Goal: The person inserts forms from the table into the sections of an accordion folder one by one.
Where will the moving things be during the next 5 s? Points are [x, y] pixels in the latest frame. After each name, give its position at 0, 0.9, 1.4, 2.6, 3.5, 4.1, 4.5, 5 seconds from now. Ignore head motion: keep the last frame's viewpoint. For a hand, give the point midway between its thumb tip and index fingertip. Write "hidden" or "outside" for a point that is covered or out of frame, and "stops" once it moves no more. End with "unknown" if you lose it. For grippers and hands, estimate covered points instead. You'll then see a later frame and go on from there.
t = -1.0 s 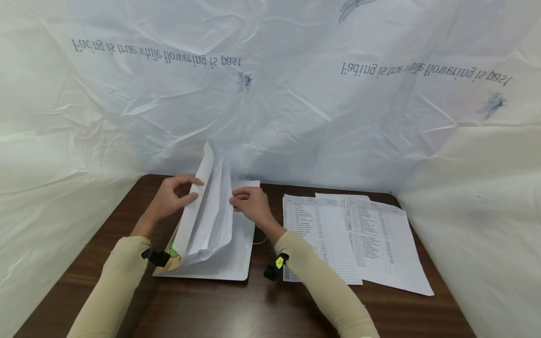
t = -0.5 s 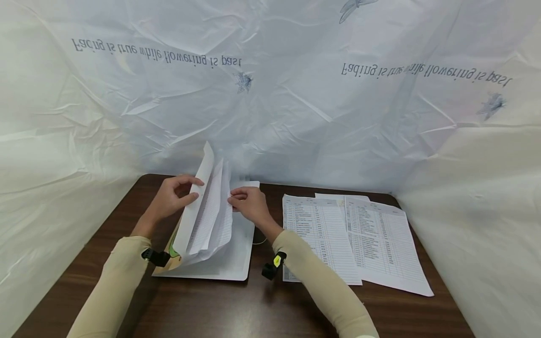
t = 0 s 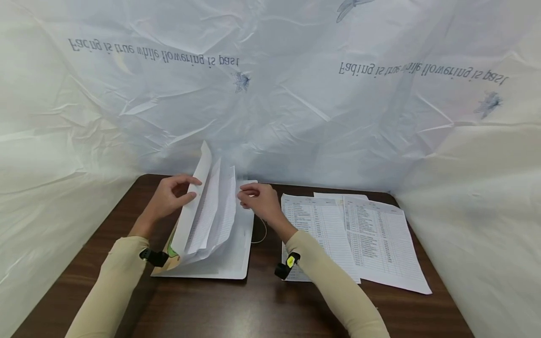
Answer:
right hand: [239, 192] [306, 194] [336, 204] [346, 223] [344, 226] [347, 223] [348, 220] [352, 215]

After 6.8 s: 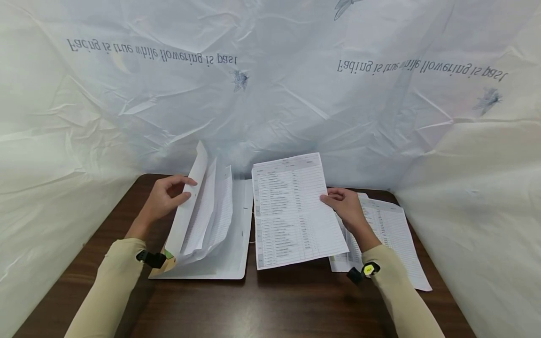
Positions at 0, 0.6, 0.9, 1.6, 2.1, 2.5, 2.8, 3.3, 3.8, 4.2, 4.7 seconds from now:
white printed form: [294, 210] [280, 210] [277, 209] [269, 205] [265, 207] [263, 207] [260, 207] [254, 207] [251, 206] [248, 208] [244, 210]
right hand: [325, 195] [310, 192] [306, 191] [298, 189] [295, 191] [294, 192] [291, 194] [287, 196] [286, 195] [283, 197] [277, 199]

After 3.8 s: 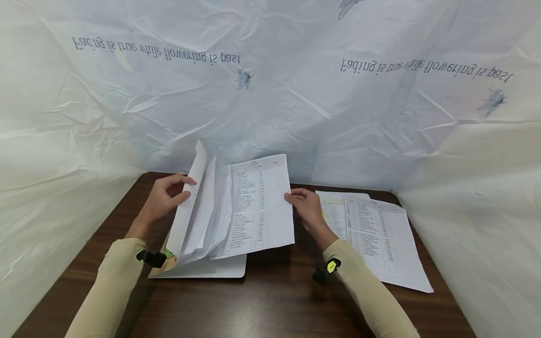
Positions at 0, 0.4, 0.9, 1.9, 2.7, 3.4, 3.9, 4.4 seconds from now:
white printed form: [253, 206] [250, 207] [246, 209] [236, 211] [233, 215] stops
right hand: [287, 195] [285, 196] [279, 198] [265, 200] [250, 204] [238, 208] stops

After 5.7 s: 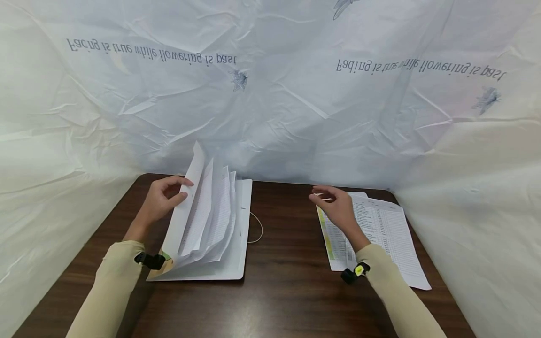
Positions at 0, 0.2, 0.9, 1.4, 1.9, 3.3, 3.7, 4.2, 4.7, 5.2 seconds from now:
white printed form: [381, 238] [381, 238] [381, 238] [381, 238] [381, 238] [380, 238] [380, 235] [380, 228] [374, 218] [360, 214]
right hand: [314, 193] [331, 194] [386, 209] [407, 222] [411, 234] [416, 242] [418, 239] [420, 230] [415, 221] [399, 215]

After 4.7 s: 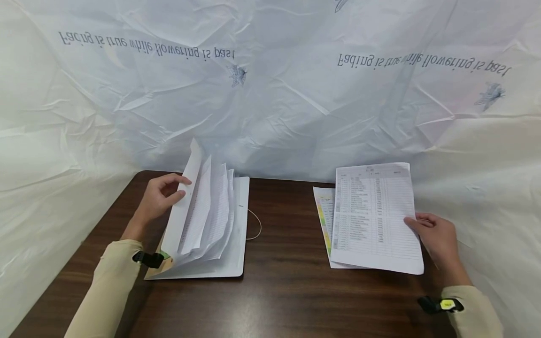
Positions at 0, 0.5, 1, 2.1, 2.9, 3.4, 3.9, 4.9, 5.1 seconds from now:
white printed form: [375, 217] [361, 212] [338, 212] [295, 219] [279, 216] [274, 215] [272, 213] [262, 214] [257, 214]
right hand: [415, 219] [400, 212] [375, 212] [326, 216] [310, 210] [303, 207] [301, 205] [291, 209] [289, 211]

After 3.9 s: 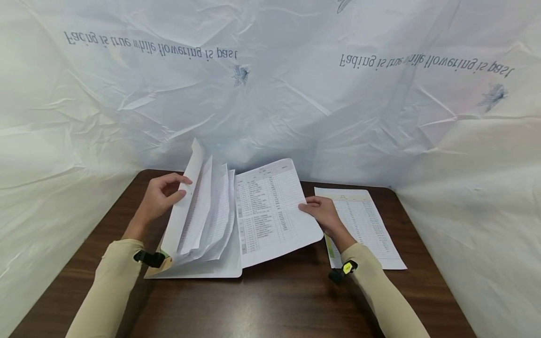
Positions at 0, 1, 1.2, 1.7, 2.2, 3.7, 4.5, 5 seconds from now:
white printed form: [273, 213] [263, 214] [259, 214] [253, 213] [252, 213] [247, 213] [243, 217] [238, 216]
right hand: [302, 205] [292, 209] [290, 211] [285, 212] [284, 210] [280, 210] [271, 214] [263, 214]

